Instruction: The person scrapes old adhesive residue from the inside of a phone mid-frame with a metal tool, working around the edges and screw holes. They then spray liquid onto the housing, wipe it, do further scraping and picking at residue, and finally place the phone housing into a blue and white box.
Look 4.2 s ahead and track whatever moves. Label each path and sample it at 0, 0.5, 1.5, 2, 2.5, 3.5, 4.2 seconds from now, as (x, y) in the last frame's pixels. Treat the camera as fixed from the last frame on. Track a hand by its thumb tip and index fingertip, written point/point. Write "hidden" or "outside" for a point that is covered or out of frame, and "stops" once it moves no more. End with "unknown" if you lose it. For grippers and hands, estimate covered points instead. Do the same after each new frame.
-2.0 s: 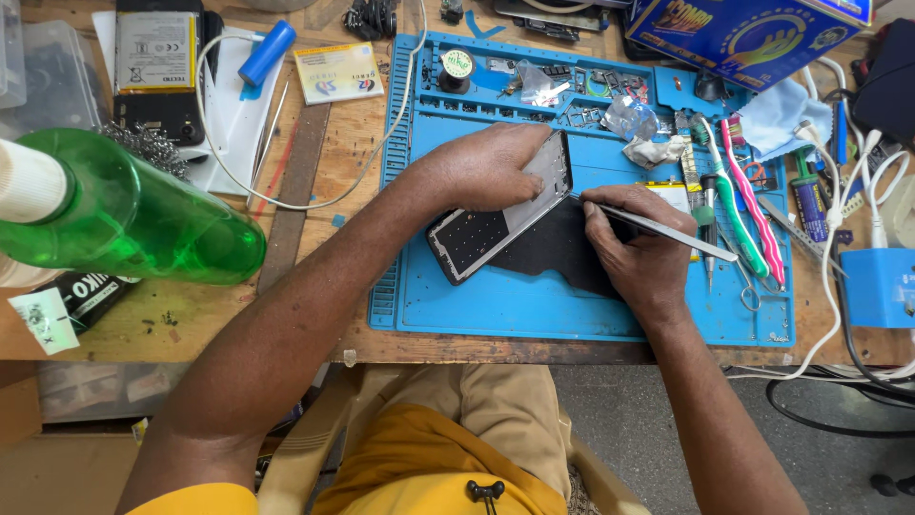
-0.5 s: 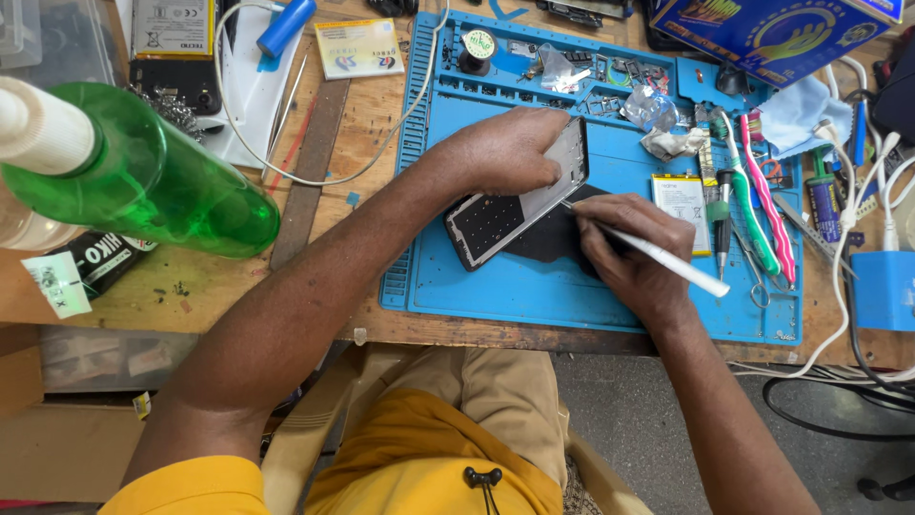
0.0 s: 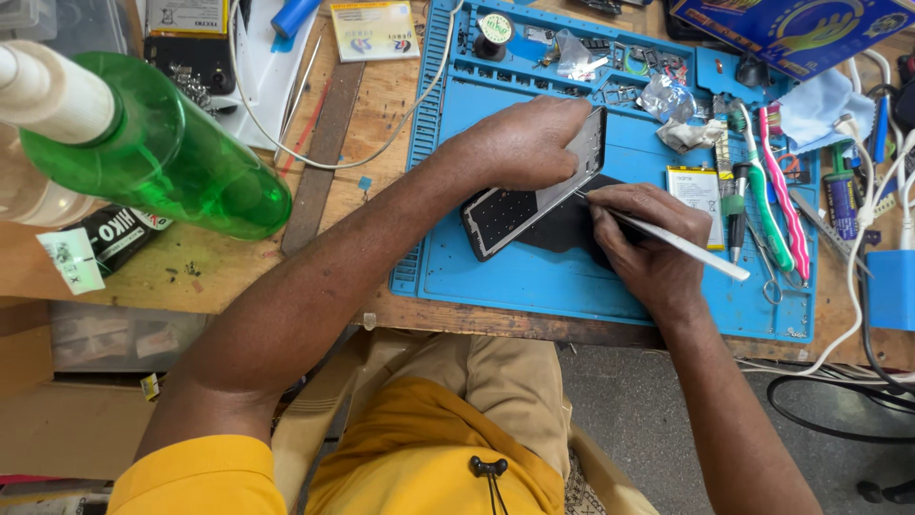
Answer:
phone mid-frame housing: (538, 186) (543, 183) (548, 179) (548, 178) (519, 173) (552, 197) (569, 222)
metal tweezers: (666, 237) (629, 291) (611, 300) (581, 337) (677, 263) (707, 243) (707, 243)
small crumpled grey rag: (692, 134) (692, 134) (692, 134) (692, 134) (692, 134) (748, 136) (599, 179)
left hand: (554, 159)/(562, 139) (562, 150)/(571, 131) (568, 146)/(581, 122) (577, 143)/(593, 108) (567, 146)/(561, 125) (549, 157)/(549, 62) (575, 151)/(583, 149)
right hand: (593, 211)/(589, 196) (567, 251)/(557, 233) (550, 259)/(538, 242) (519, 285)/(510, 269) (619, 237)/(609, 241) (756, 131)/(758, 110) (624, 191)/(622, 177)

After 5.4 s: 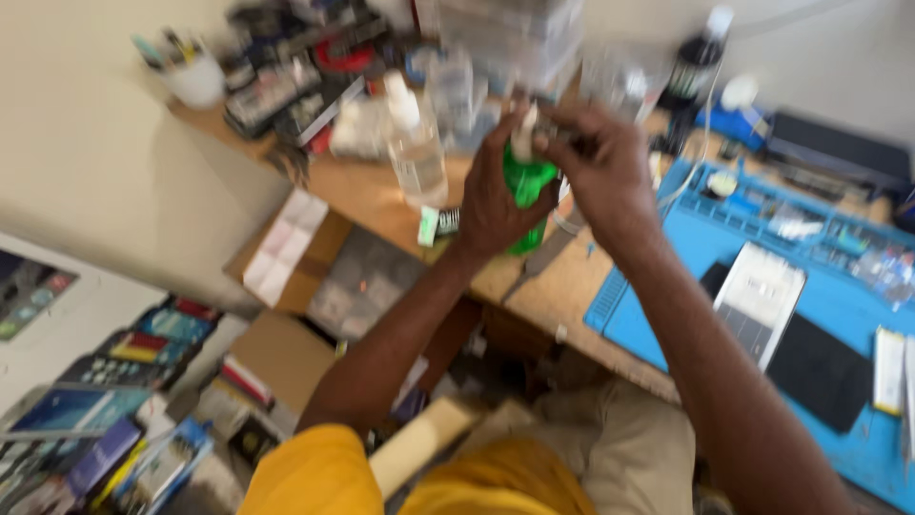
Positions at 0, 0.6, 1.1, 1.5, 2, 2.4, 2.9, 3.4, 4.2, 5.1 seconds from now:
phone mid-frame housing: (756, 308) (756, 308) (756, 308) (754, 310) (735, 313) stops
small crumpled grey rag: (545, 136) (538, 123) (808, 333) (767, 358) (764, 324) (763, 298) (761, 268) (749, 263) (729, 257) (760, 267)
left hand: (557, 172)/(517, 108) (561, 169)/(522, 101) (682, 308)/(696, 265) (742, 326)/(757, 255) (727, 332)/(733, 270) stops
right hand: (537, 141)/(537, 117) (531, 139)/(534, 113) (812, 333)/(815, 313) (766, 360)/(768, 342) (755, 293)/(764, 299) (756, 310)/(768, 320) (771, 274)/(770, 278) (757, 284)/(766, 291) (743, 256)/(745, 248) (761, 271)/(765, 265)

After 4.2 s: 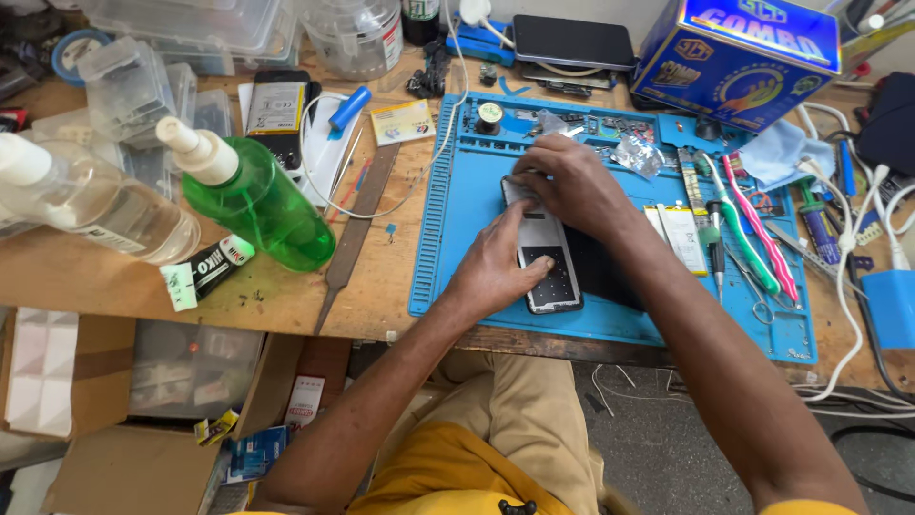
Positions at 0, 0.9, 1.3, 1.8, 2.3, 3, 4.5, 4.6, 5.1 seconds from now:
phone mid-frame housing: (542, 243) (542, 243) (542, 243) (540, 241) (540, 239) (541, 237) (515, 284) stops
small crumpled grey rag: (523, 183) (553, 181) (561, 212) (573, 253) (585, 298) hidden (646, 250) (627, 269) (582, 251)
left hand: (550, 261)/(533, 201) (549, 261)/(534, 199) (549, 260)/(535, 198) (548, 259)/(535, 198) (550, 256)/(533, 196) (550, 254)/(536, 194) (513, 316)/(544, 267) stops
right hand: (534, 179)/(533, 171) (554, 185)/(556, 177) (554, 180)/(566, 182) (562, 204)/(575, 212) (577, 279)/(587, 284) (563, 209)/(578, 204) (640, 240)/(637, 238) (628, 266)/(626, 258) (572, 248)/(580, 246)

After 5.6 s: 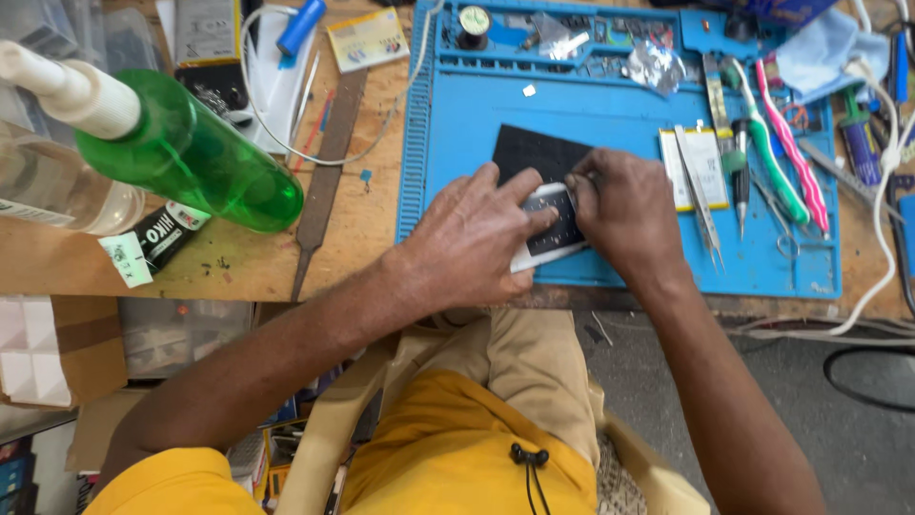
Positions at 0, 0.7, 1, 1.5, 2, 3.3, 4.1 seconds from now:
small crumpled grey rag: (579, 180) (577, 176) (632, 174) (587, 199) (583, 194) (616, 223) (587, 215)
right hand: (577, 186)/(582, 186) (562, 175)/(568, 170) (606, 178)/(608, 176) (571, 180)/(583, 177) (568, 179)/(583, 175) (613, 209)/(614, 205) (588, 210)/(601, 212)

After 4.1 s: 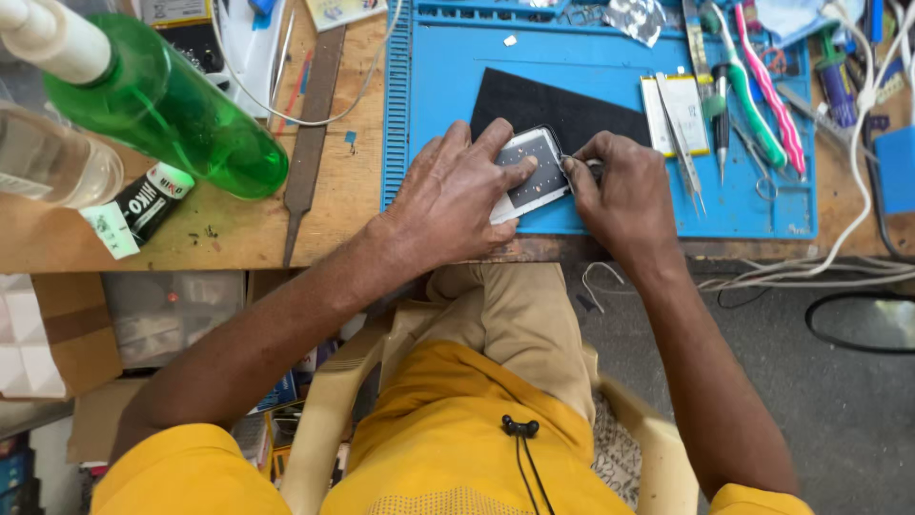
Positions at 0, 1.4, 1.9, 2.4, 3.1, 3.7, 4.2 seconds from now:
metal tweezers: (679, 142) (679, 142) (827, 121) (805, 218) (647, 170) (620, 153) (599, 173)
small crumpled grey rag: (575, 166) (745, 155) stops
left hand: (508, 228)/(534, 161) (518, 224)/(541, 168) (623, 257)/(634, 225) (589, 257)/(555, 261) (502, 229)/(533, 170) (504, 225)/(528, 174) (510, 223)/(527, 173)
right hand: (575, 164)/(588, 166) (693, 198)/(708, 161) (707, 213)/(735, 158) (690, 247)/(699, 237) (587, 178)/(589, 159) (577, 181)/(579, 159) (569, 186)/(569, 162)

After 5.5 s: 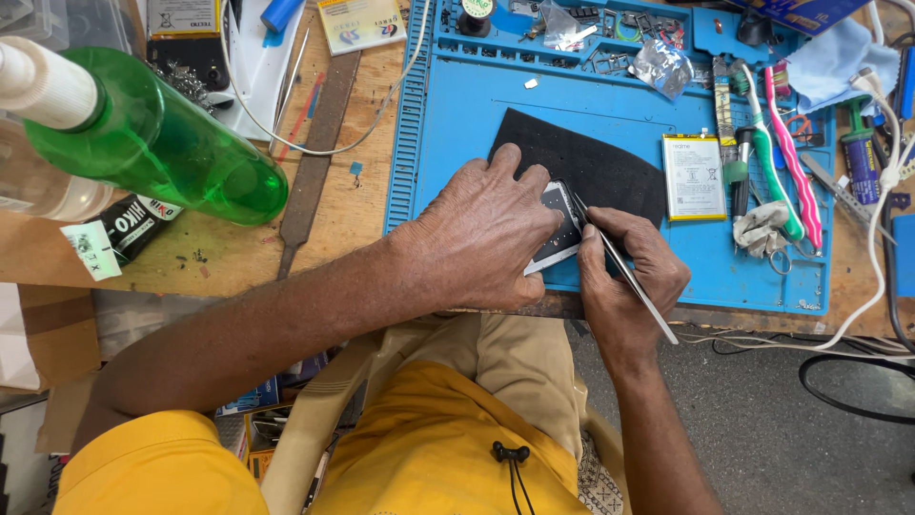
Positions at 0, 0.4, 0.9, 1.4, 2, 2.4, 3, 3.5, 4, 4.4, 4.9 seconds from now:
phone mid-frame housing: (525, 236) (525, 235) (526, 233) (526, 234) (528, 233) (528, 232) (523, 220) stops
metal tweezers: (628, 275) (623, 265) (638, 254) (634, 263) (640, 256) (634, 264) (633, 254) (621, 258) (627, 277) (628, 275) (622, 243)
left hand: (533, 277)/(513, 231) (527, 274)/(507, 227) (526, 273)/(512, 227) (522, 274)/(514, 228) (527, 271)/(519, 223) (524, 272)/(516, 225) (510, 256)/(535, 215) (508, 251)/(539, 208) (506, 252)/(534, 209) (507, 252)/(533, 214) (508, 258)/(541, 204)
right hand: (590, 228)/(593, 211) (591, 222)/(591, 207) (599, 216)/(600, 204) (596, 224)/(597, 210) (599, 214)/(599, 202) (594, 220)/(599, 199) (592, 217)/(594, 199) (585, 221)/(590, 201) (592, 230)/(595, 214) (588, 227)/(591, 206) (583, 206)/(586, 188)

